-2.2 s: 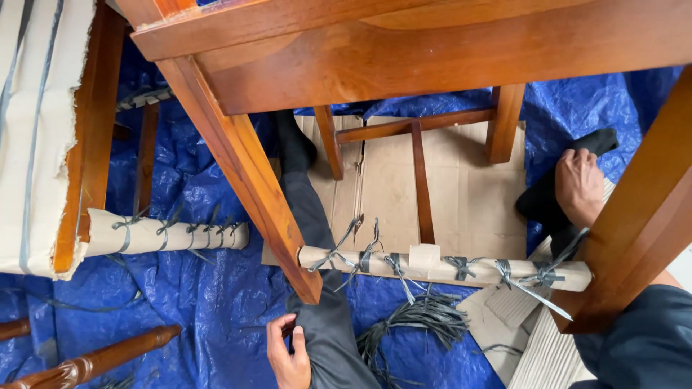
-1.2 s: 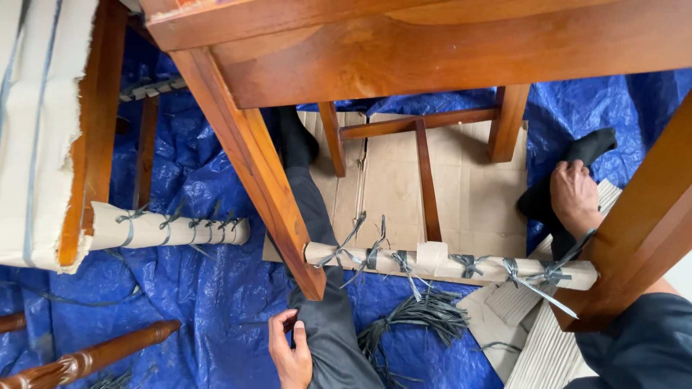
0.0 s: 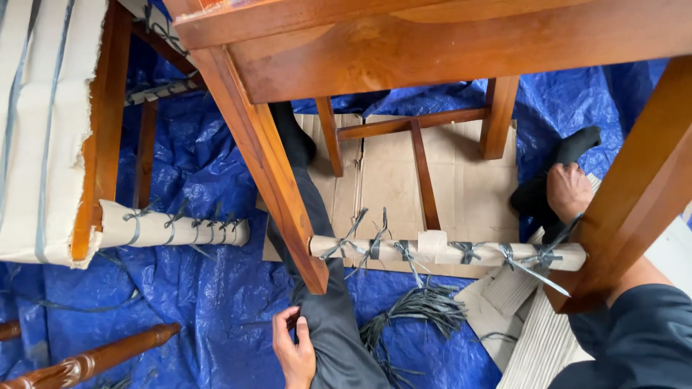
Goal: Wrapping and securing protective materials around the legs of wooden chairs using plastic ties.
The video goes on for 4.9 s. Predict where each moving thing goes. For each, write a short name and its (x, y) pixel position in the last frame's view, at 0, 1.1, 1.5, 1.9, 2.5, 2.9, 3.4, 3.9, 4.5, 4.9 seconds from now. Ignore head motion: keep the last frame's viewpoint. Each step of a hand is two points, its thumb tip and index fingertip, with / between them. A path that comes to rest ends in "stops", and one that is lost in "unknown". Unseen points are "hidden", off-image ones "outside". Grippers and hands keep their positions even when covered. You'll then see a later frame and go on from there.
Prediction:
bundle of dark grey plastic ties: (398, 308) (415, 333) (423, 339) (428, 344) (424, 339) (422, 337) (406, 317) (408, 316) (409, 320) (406, 323)
left hand: (301, 320)/(297, 312) (392, 318)/(393, 303) (402, 326)/(403, 309) (406, 333)/(408, 313) (401, 330)/(404, 313) (398, 329)/(402, 313) (394, 317)/(391, 309) (391, 319)/(391, 308) (391, 324)/(392, 312) (391, 328)/(391, 315)
right hand: (557, 179)/(559, 177) (437, 325)/(439, 324) (476, 296)/(473, 302) (449, 298)/(454, 300) (453, 297)/(456, 299) (452, 298)/(456, 300) (492, 364)/(495, 344) (584, 368)/(594, 367) (524, 335)/(534, 335) (530, 338)/(544, 331)

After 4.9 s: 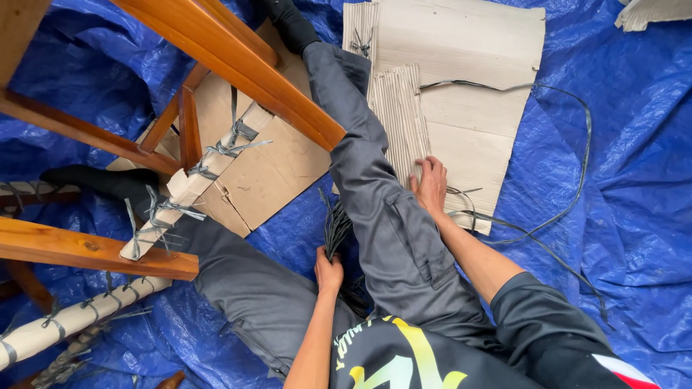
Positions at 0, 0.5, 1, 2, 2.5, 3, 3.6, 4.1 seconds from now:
bundle of dark grey plastic ties: (332, 243) (332, 244) (333, 244) (335, 243) (335, 242) (337, 241) (340, 216) (340, 216)
long corrugated cardboard strip: (409, 124) (404, 126) (406, 127) (405, 126) (405, 124) (434, 110) (358, 191) outside
left hand: (333, 255)/(328, 246) (334, 255)/(329, 248) (335, 255)/(330, 247) (337, 253)/(331, 247) (336, 253)/(331, 246) (338, 252)/(332, 246) (334, 246)/(331, 230) (203, 331)/(207, 325)
right hand: (411, 175)/(415, 162) (397, 179)/(400, 164) (406, 180)/(422, 155) (406, 177)/(417, 157) (409, 172)/(413, 160) (439, 151)/(440, 158) (400, 216)/(385, 195) (303, 329)/(294, 330)

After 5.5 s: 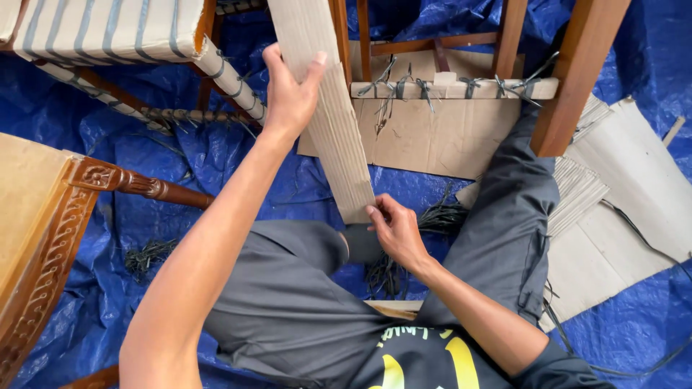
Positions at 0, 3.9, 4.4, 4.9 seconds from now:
bundle of dark grey plastic ties: (424, 225) (415, 195) (391, 188) (363, 176)
right hand: (368, 208)/(367, 209) (415, 194)/(419, 198) (389, 177)/(383, 179) (365, 148)/(354, 152)

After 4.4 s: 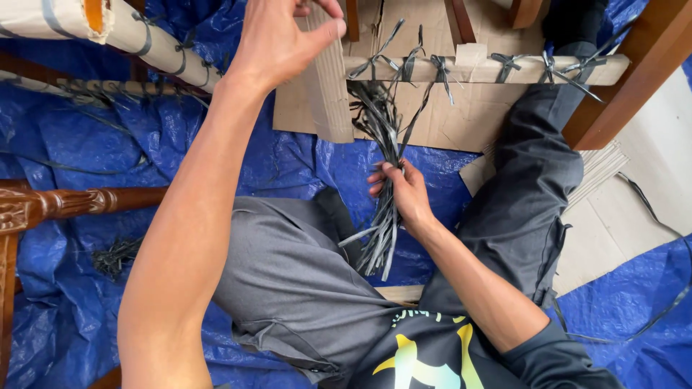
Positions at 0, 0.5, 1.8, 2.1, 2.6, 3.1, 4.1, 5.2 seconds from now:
bundle of dark grey plastic ties: (389, 178) (359, 178) (338, 178) (336, 177) (384, 188) (417, 237) stops
long corrugated cardboard strip: (328, 65) (317, 70) (309, 47) (307, 46) (310, 58) (311, 43) (296, 65) (353, 140)
single grey plastic tie: hidden hidden hidden hidden (343, 81) (392, 81) (424, 138) (442, 102)
left hand: (335, 29)/(329, 18) (323, 83)/(335, 68) (329, 95)/(340, 85) (330, 101)/(333, 91) (332, 64)/(326, 57) (333, 73)/(333, 61) (355, 85)/(348, 76) (440, 130)/(443, 116)
right hand: (387, 165)/(379, 165) (363, 139)/(347, 142) (336, 119)/(323, 130) (334, 118)/(322, 129) (381, 185)/(377, 193) (367, 136)/(367, 115) (369, 174)/(371, 173) (426, 156)/(424, 157)

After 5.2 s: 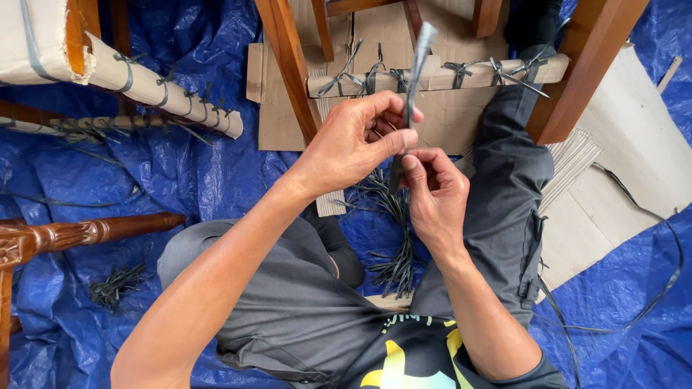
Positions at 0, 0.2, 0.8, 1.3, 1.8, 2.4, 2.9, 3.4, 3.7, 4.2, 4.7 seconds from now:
single grey plastic tie: (411, 108) (409, 114) (407, 123) (419, 133) (418, 134) (416, 143) (416, 144) (472, 128) (591, 192) (431, 158) (416, 198)
single grey plastic tie: hidden hidden hidden hidden hidden hidden hidden (340, 73) (193, 52) (408, 127) hidden
left hand: (410, 134)/(412, 121) (405, 152)/(393, 137) (403, 127)/(395, 125) (412, 140)/(405, 137) (411, 139)/(402, 135) (409, 145)/(404, 139) (409, 151)/(400, 141) (302, 41)/(298, 40) (110, 14)/(104, 18) (401, 150)/(396, 143) (354, 199)/(351, 182)
right hand: (404, 159)/(403, 160) (404, 158)/(402, 158) (405, 155)/(411, 151) (418, 141)/(425, 135) (419, 140)/(421, 137) (416, 146)/(420, 147) (414, 146)/(419, 148) (515, 132)/(514, 137) (668, 156)/(654, 164) (403, 154)/(396, 147) (408, 203)/(406, 206)

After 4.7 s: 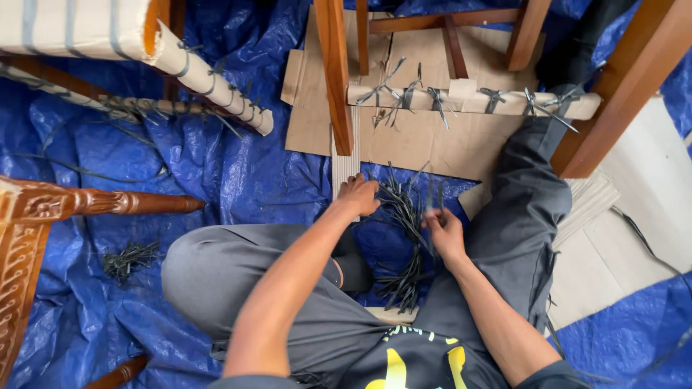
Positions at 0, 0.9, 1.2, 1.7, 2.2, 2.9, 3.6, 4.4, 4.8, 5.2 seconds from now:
long corrugated cardboard strip: (346, 160) (378, 160) (402, 219) (410, 246) (308, 75) (313, 3) (327, 2) (331, 12) (340, 41) (339, 52)
single grey plastic tie: (438, 211) (439, 207) (431, 202) (436, 215) (429, 206) (422, 210) (417, 212) (419, 213) (409, 184) (405, 150)
left hand: (376, 204)/(375, 188) (384, 180)/(372, 177) (401, 240)/(405, 231) (408, 272)/(403, 267) (291, 102)/(289, 95) (305, 7)/outside (340, 23)/outside outside outside outside
right hand: (429, 215)/(427, 218) (429, 209)/(424, 211) (423, 210)/(416, 215) (426, 222)/(426, 229) (421, 196)/(418, 206) (415, 206)/(416, 217) (407, 210)/(410, 221) (412, 211)/(414, 222) (401, 187)/(409, 179) (408, 140)/(410, 146)

